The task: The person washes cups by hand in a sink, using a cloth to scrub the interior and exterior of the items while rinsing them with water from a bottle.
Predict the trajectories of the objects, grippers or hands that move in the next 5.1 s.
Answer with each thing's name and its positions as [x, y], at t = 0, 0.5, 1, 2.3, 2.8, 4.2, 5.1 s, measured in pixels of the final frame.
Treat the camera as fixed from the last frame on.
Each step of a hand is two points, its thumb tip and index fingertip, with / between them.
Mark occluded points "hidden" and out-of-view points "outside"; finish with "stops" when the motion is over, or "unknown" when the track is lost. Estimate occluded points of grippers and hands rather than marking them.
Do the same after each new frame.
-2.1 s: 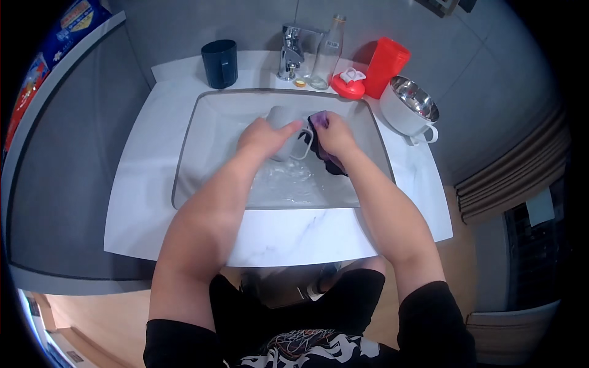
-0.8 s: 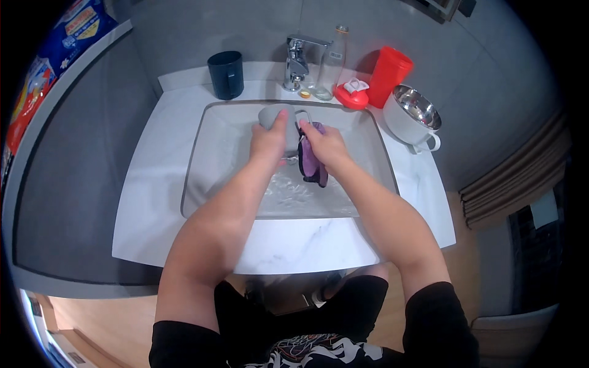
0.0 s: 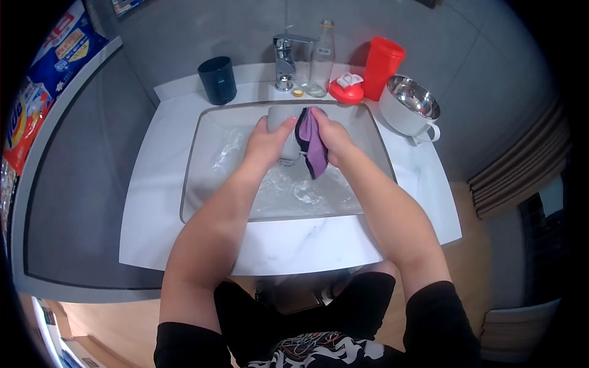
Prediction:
gray mug: [285, 132] [270, 143] [275, 145] [275, 147] [270, 148] [271, 152] [283, 149]
purple and black cloth: [311, 143] [308, 158] [302, 152] [308, 156] [281, 149] [287, 163] [303, 150]
left hand: [295, 118]/[278, 123] [280, 136]/[247, 141] [270, 124]/[262, 141] [270, 129]/[271, 140] [271, 130]/[281, 139] [272, 136]/[273, 147] [285, 122]/[270, 132]
right hand: [311, 112]/[303, 124] [319, 166]/[312, 155] [301, 140]/[293, 129] [318, 165]/[314, 155] [281, 147]/[281, 140] [283, 147]/[280, 155] [296, 139]/[301, 127]

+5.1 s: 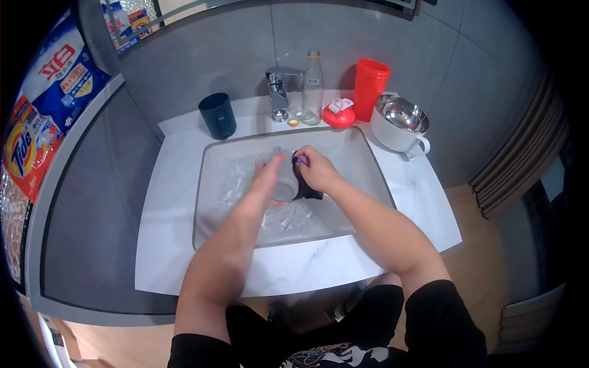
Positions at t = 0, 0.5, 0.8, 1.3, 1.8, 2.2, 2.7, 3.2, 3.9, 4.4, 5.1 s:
purple and black cloth: [304, 177] [317, 182] [288, 175] [309, 186] [298, 168] [300, 168] [302, 181] [314, 186] [305, 161] [311, 188] [303, 165]
left hand: [284, 152]/[271, 162] [278, 168]/[275, 169] [276, 165]/[280, 169] [277, 161]/[283, 164] [275, 160]/[279, 166] [272, 154]/[278, 167] [267, 152]/[278, 163] [283, 160]/[277, 165] [292, 157]/[291, 165] [272, 162]/[265, 171] [279, 159]/[258, 161]
right hand: [296, 167]/[300, 154] [317, 171]/[316, 165] [283, 179]/[284, 170] [308, 177]/[308, 167] [297, 162]/[290, 161] [293, 165]/[290, 164] [295, 175]/[293, 178] [316, 186]/[313, 187] [309, 154]/[309, 144] [323, 183]/[324, 175] [304, 159]/[304, 152]

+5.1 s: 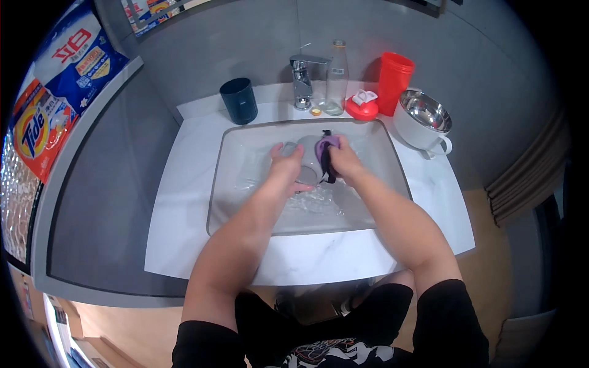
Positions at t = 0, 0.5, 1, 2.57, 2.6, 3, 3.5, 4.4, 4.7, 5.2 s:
gray mug: [308, 161] [307, 161] [293, 145] [301, 160] [299, 159] [310, 156] [305, 156] [307, 165] [294, 154] [291, 152]
purple and black cloth: [325, 155] [323, 181] [296, 166] [316, 157] [312, 158] [330, 153] [328, 150] [323, 148] [312, 160] [322, 173]
left hand: [301, 147]/[279, 147] [302, 150]/[277, 156] [286, 142]/[290, 146] [307, 147]/[308, 158] [304, 144]/[303, 156] [306, 135]/[307, 149] [311, 137]/[307, 149] [306, 146]/[310, 156] [291, 137]/[291, 146] [301, 137]/[280, 145]
right hand: [326, 149]/[327, 142] [334, 176]/[334, 171] [307, 168]/[301, 150] [316, 165]/[314, 156] [315, 168]/[312, 158] [327, 145]/[333, 133] [330, 147]/[336, 133] [319, 148]/[322, 138] [312, 158]/[314, 150] [321, 166]/[324, 157]

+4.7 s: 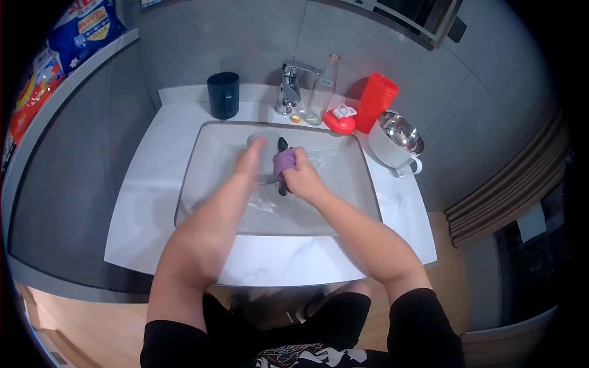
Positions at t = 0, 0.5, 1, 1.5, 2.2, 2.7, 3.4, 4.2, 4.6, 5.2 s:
gray mug: [265, 157] [263, 155] [266, 158] [263, 155] [258, 154] [257, 163] [262, 165] [281, 171] [271, 174] [269, 175]
purple and black cloth: [283, 165] [290, 180] [307, 189] [278, 161] [278, 188] [295, 202] [272, 162] [301, 169] [298, 178] [284, 176]
left hand: [266, 140]/[263, 149] [276, 141]/[252, 146] [272, 142]/[258, 149] [270, 139]/[258, 148] [267, 143]/[250, 144] [269, 156]/[245, 151] [258, 133]/[266, 151] [289, 195]/[270, 157] [265, 189]/[261, 157] [259, 186]/[264, 160]
right hand: [284, 163]/[287, 155] [291, 172]/[294, 164] [309, 180]/[308, 171] [280, 169]/[284, 158] [279, 185]/[277, 176] [301, 192]/[294, 184] [275, 175]/[270, 141] [303, 159]/[304, 150] [305, 184]/[303, 174] [289, 189]/[280, 186]

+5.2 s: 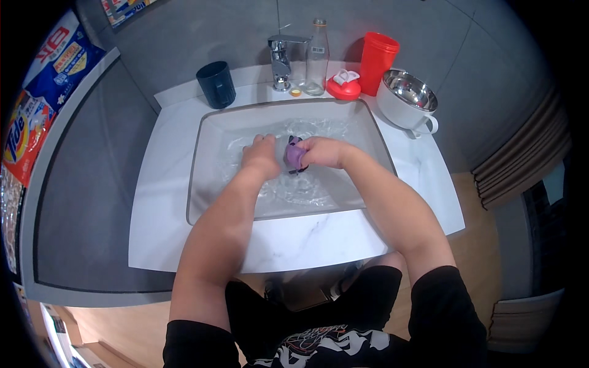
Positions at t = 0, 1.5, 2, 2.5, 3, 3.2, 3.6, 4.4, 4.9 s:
gray mug: [280, 155] [276, 151] [282, 137] [287, 140] [274, 136] [278, 141] [271, 138] [266, 151] [276, 163]
purple and black cloth: [294, 154] [299, 145] [306, 126] [320, 132] [323, 158] [309, 137] [297, 137] [304, 150] [293, 156]
left hand: [271, 167]/[273, 140] [282, 139]/[281, 143] [286, 130]/[277, 128] [297, 136]/[272, 126] [271, 124]/[266, 131] [266, 124]/[273, 129] [255, 113]/[275, 120] [283, 164]/[244, 145] [295, 176]/[271, 157]
right hand: [301, 166]/[292, 164] [304, 140]/[296, 134] [309, 116]/[304, 123] [320, 124]/[321, 123] [325, 155]/[321, 147] [308, 137]/[304, 133] [297, 144]/[288, 137] [315, 173]/[311, 161] [286, 155]/[283, 155]

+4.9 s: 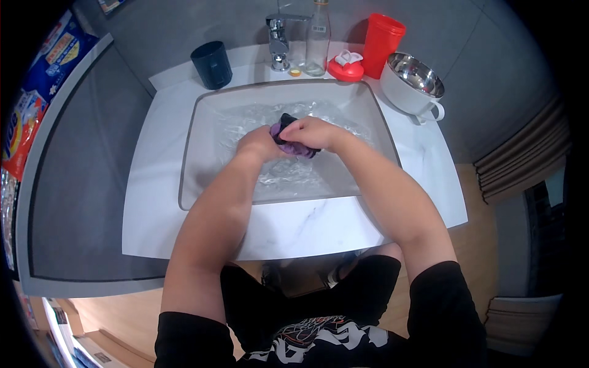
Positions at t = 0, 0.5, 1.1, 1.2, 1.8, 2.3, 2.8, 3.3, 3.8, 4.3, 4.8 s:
gray mug: [274, 144] [281, 141] [278, 130] [281, 133] [275, 145] [280, 126] [286, 133] [273, 116] [283, 114] [278, 114] [269, 139]
purple and black cloth: [292, 138] [304, 144] [306, 136] [310, 139] [302, 144] [304, 146] [317, 142] [322, 132] [294, 109] [297, 108] [303, 133]
left hand: [294, 158]/[270, 138] [284, 164]/[277, 132] [281, 146]/[266, 115] [282, 147]/[265, 123] [276, 124]/[274, 134] [288, 135]/[279, 105] [287, 137]/[268, 116] [279, 134]/[258, 100] [296, 138]/[269, 95] [285, 132]/[263, 97] [269, 128]/[252, 127]
right hand: [285, 137]/[282, 137] [296, 134]/[303, 135] [300, 126]/[304, 133] [300, 130]/[306, 136] [297, 125]/[310, 134] [295, 118]/[304, 134] [316, 124]/[322, 120] [319, 120]/[316, 109] [293, 114]/[291, 107] [296, 122]/[292, 108] [313, 152]/[312, 139]

